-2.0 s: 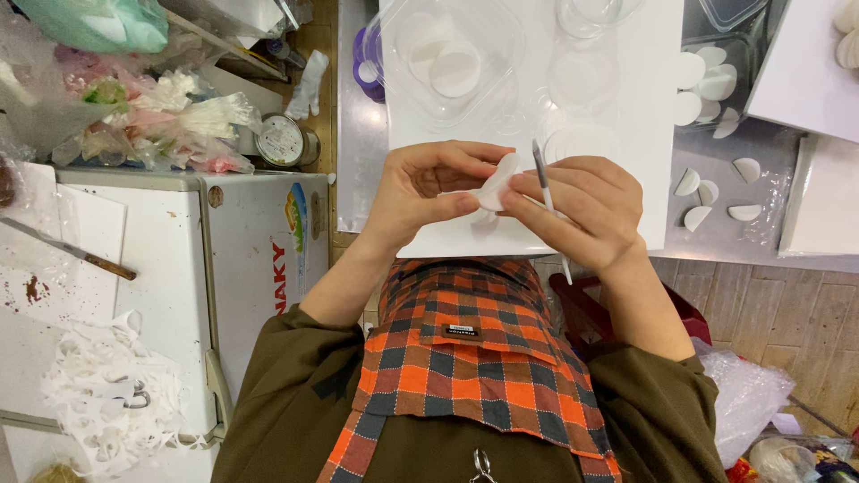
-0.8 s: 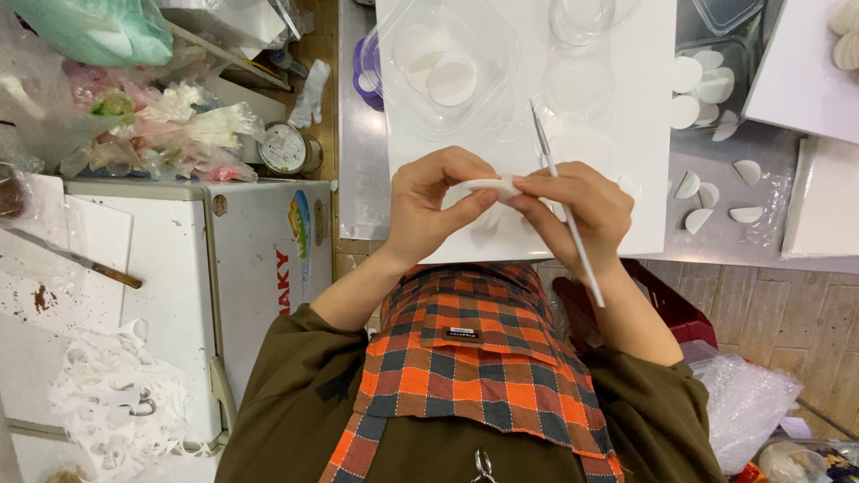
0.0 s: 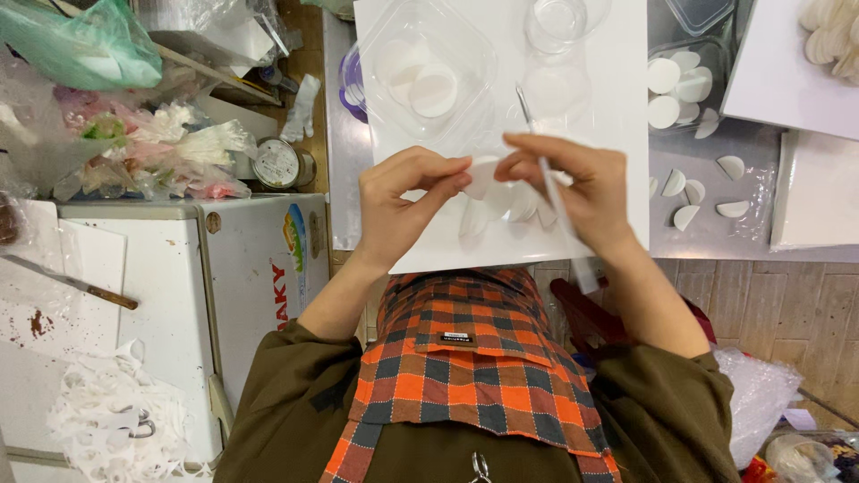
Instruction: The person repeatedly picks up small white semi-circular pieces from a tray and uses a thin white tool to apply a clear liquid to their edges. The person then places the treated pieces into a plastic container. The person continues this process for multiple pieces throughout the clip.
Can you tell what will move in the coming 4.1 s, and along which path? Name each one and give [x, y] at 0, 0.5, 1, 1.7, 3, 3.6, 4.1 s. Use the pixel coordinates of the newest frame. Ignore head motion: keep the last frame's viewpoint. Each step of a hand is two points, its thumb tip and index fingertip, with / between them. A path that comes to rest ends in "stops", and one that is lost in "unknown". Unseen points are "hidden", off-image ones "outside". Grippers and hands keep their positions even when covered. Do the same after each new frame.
thin white brush: [554, 190] [578, 204] [607, 220] [619, 198] [573, 188] [553, 187] [544, 200]
layered folded white paper piece: [482, 176] [450, 172] [462, 177] [479, 195] [511, 172] [492, 159] [484, 185]
left hand: [465, 177]/[467, 160] [437, 164]/[439, 150] [450, 171]/[458, 155] [467, 186]/[477, 170] [445, 121]/[432, 128] [475, 170]/[465, 179] [475, 183]/[470, 163]
right hand: [518, 173]/[514, 142] outside [555, 200]/[545, 189] [606, 207]/[562, 172] [525, 171]/[534, 164] [503, 162]/[512, 155] [493, 185]/[507, 178]

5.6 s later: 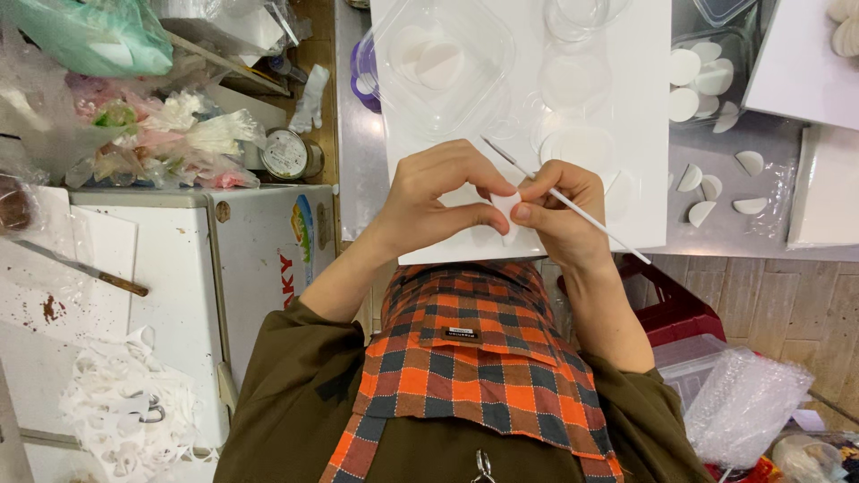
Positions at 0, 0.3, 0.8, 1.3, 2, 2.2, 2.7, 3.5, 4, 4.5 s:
thin white brush: [565, 200] [586, 222] [644, 278] [694, 301] [692, 272] [684, 243] [592, 220] [607, 233] [597, 239] [606, 233]
layered folded white paper piece: [505, 205] [524, 218] [628, 293] [674, 292] [683, 213] stops
white paper disc: hidden hidden hidden hidden hidden hidden hidden [525, 164] [543, 190] [546, 181]
left hand: [510, 222]/[508, 185] [517, 254]/[528, 183] [564, 303]/[590, 241] [608, 290]/[641, 240] [608, 244]/[636, 225] [506, 191]/[505, 172] [408, 57]/[402, 18] [499, 155]/[490, 143] [458, 82]/[461, 48] [460, 68]/[453, 70]
right hand: [516, 207]/[529, 198] [524, 216]/[544, 209] [595, 300]/[616, 268] [648, 278]/[668, 276] [702, 246]/[672, 218] [660, 194]/[650, 187] [562, 180]/[557, 173] [560, 207]/[590, 173] [557, 192]/[563, 184] [566, 179]/[563, 176]

